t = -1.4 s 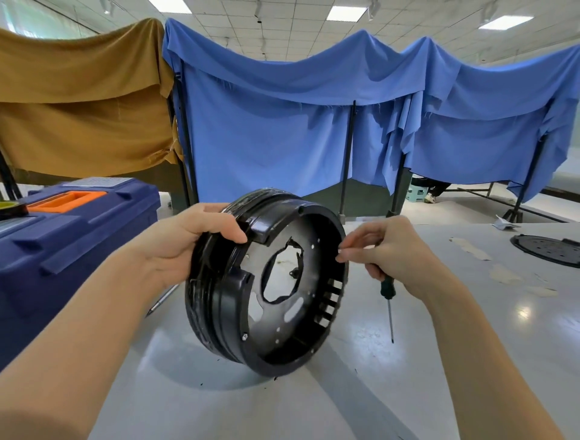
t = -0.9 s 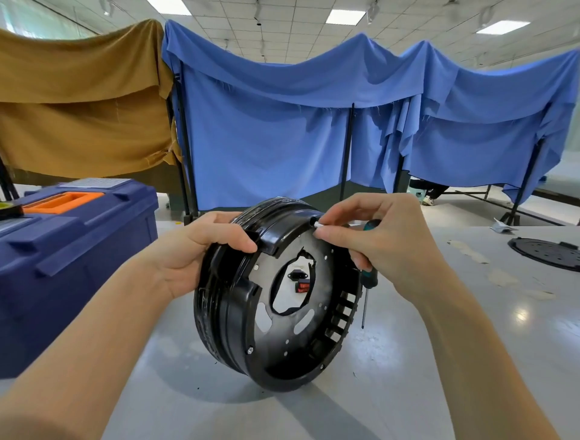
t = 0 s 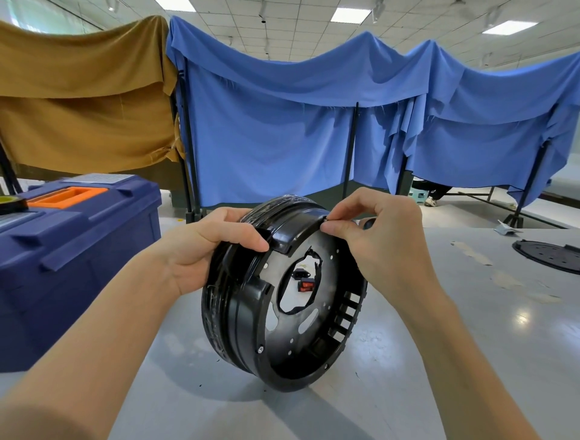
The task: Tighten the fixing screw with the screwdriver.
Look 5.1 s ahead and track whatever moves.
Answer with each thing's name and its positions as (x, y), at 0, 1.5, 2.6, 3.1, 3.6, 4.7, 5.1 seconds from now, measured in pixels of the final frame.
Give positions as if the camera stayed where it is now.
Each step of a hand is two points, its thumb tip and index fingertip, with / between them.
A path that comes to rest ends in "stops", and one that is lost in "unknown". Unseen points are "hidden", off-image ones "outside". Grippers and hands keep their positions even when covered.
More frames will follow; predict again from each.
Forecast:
round black cooker base with metal plate: (283, 293) (241, 290) (241, 337) (250, 342) (253, 347) (254, 354) (255, 353)
green-handled screwdriver: (368, 225) (361, 249) (409, 324) (408, 331) (406, 328) (395, 273) (365, 296)
left hand: (262, 257)/(286, 231) (260, 283)/(283, 259) (321, 393)/(323, 331) (328, 329)/(332, 327) (329, 363)/(337, 327) (334, 379)/(330, 338) (332, 377)/(329, 344)
right hand: (324, 223)/(327, 223) (318, 268)/(303, 209) (325, 342)/(319, 294) (332, 350)/(326, 309) (327, 358)/(331, 326) (439, 171)/(406, 221) (382, 204)/(375, 247)

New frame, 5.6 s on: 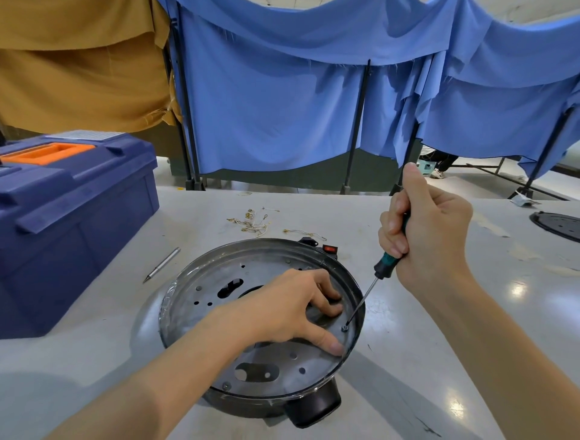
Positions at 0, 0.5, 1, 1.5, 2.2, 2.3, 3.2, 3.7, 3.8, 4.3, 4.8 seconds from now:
green-handled screwdriver: (384, 268) (379, 269) (362, 269) (366, 265) (365, 265) (369, 266) (359, 263) (367, 271) (365, 271) (362, 266) (359, 273)
left hand: (344, 348)/(343, 316) (345, 348)/(344, 313) (346, 348)/(345, 308) (347, 350)/(347, 287) (348, 350)/(347, 291) stops
right hand: (407, 166)/(398, 214) (400, 169)/(389, 215) (360, 227)/(337, 208) (359, 242)/(338, 200) (341, 228)/(352, 224) (349, 238)/(343, 228) (329, 237)/(354, 223) (342, 226)/(392, 238) (339, 221)/(367, 232) (350, 237)/(356, 225) (339, 231)/(370, 235)

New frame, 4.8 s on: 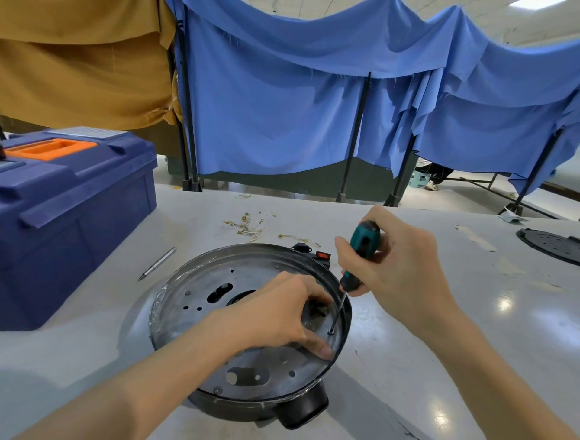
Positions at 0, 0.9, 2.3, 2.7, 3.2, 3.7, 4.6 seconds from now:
green-handled screwdriver: (350, 280) (344, 268) (349, 271) (359, 279) (356, 273) (347, 276) (339, 275)
left hand: (337, 354)/(341, 299) (353, 274)/(364, 279) (365, 288)/(367, 283) (372, 290)/(381, 292) (370, 287)/(380, 283) (359, 291)/(367, 288) (356, 299)/(361, 291)
right hand: (333, 240)/(362, 246) (346, 227)/(332, 212) (342, 173)/(355, 233) (328, 183)/(372, 239) (381, 205)/(370, 239) (338, 200)/(364, 240) (323, 186)/(350, 234)

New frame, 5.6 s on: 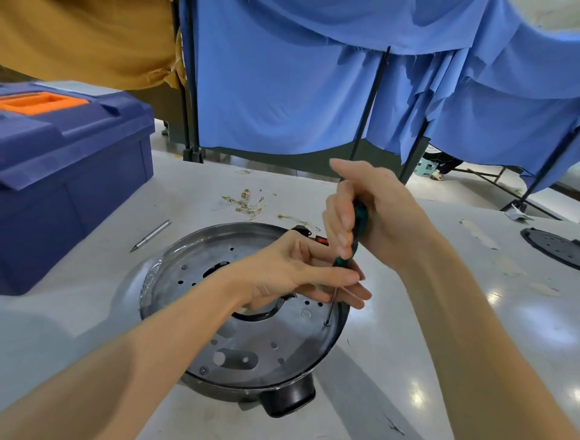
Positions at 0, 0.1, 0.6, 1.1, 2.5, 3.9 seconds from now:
green-handled screwdriver: (342, 262) (338, 264) (345, 265) (344, 267) (365, 279) (351, 265)
left hand: (361, 275)/(368, 277) (358, 282)/(364, 283) (358, 283)/(367, 280) (315, 331)/(324, 307) (317, 326)/(324, 307) (314, 317)/(314, 304)
right hand: (322, 169)/(356, 227) (315, 170)/(355, 224) (334, 169)/(367, 227) (374, 169)/(358, 228) (361, 229)/(359, 242) (417, 191)/(370, 224)

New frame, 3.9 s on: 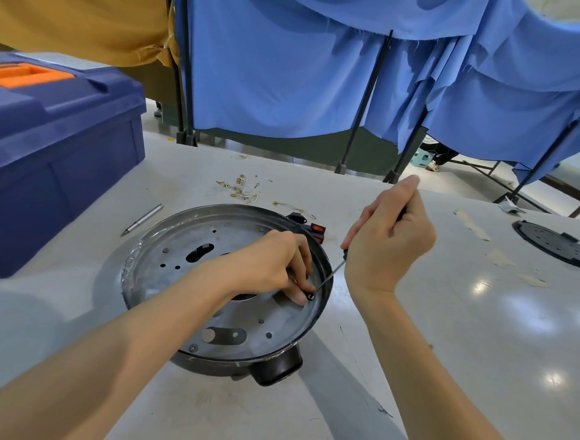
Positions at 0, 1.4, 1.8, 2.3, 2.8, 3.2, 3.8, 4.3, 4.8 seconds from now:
green-handled screwdriver: (347, 254) (331, 246) (329, 246) (337, 247) (338, 242) (401, 207) (333, 263) (333, 299) (333, 299)
slim silver socket tool: (142, 220) (142, 220) (142, 220) (142, 220) (142, 220) (142, 220) (142, 220) (142, 220) (158, 211)
left hand: (309, 304)/(309, 292) (312, 298)/(309, 276) (305, 301)/(306, 275) (316, 298)/(309, 275) (305, 288)/(311, 276) (301, 259)/(314, 259) (232, 195)/(247, 195) (165, 183)/(173, 182) (161, 214)/(147, 201)
right hand: (417, 180)/(368, 213) (324, 214)/(312, 180) (326, 211)/(312, 179) (334, 214)/(322, 192) (327, 219)/(327, 195) (404, 168)/(418, 162) (318, 239)/(337, 243) (271, 216)/(265, 203) (278, 214)/(264, 205)

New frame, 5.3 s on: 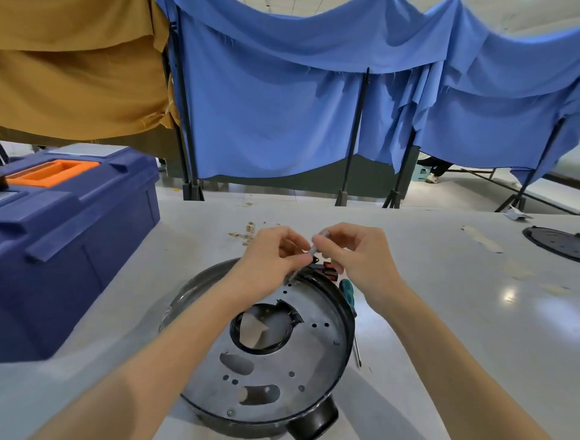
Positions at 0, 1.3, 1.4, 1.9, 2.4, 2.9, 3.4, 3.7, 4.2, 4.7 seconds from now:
slim silver socket tool: (311, 252) (353, 314) (351, 316) (350, 326) (341, 316) (350, 314) (346, 318) (341, 318) (348, 314) (343, 312)
left hand: (314, 260)/(312, 249) (342, 355)/(338, 329) (342, 354)/(339, 329) (344, 355)/(338, 328) (349, 321)/(347, 321) (336, 325)/(336, 333) (348, 342)/(346, 325) (334, 332)/(351, 330) (348, 335)/(345, 321) (313, 324)/(346, 329)
right hand: (313, 237)/(314, 244) (355, 294)/(354, 295) (349, 297)/(345, 292) (332, 302)/(355, 307) (324, 289)/(322, 283) (354, 288)/(348, 290) (337, 298)/(340, 305) (322, 298)/(334, 302) (344, 289)/(345, 293) (329, 282)/(342, 301)

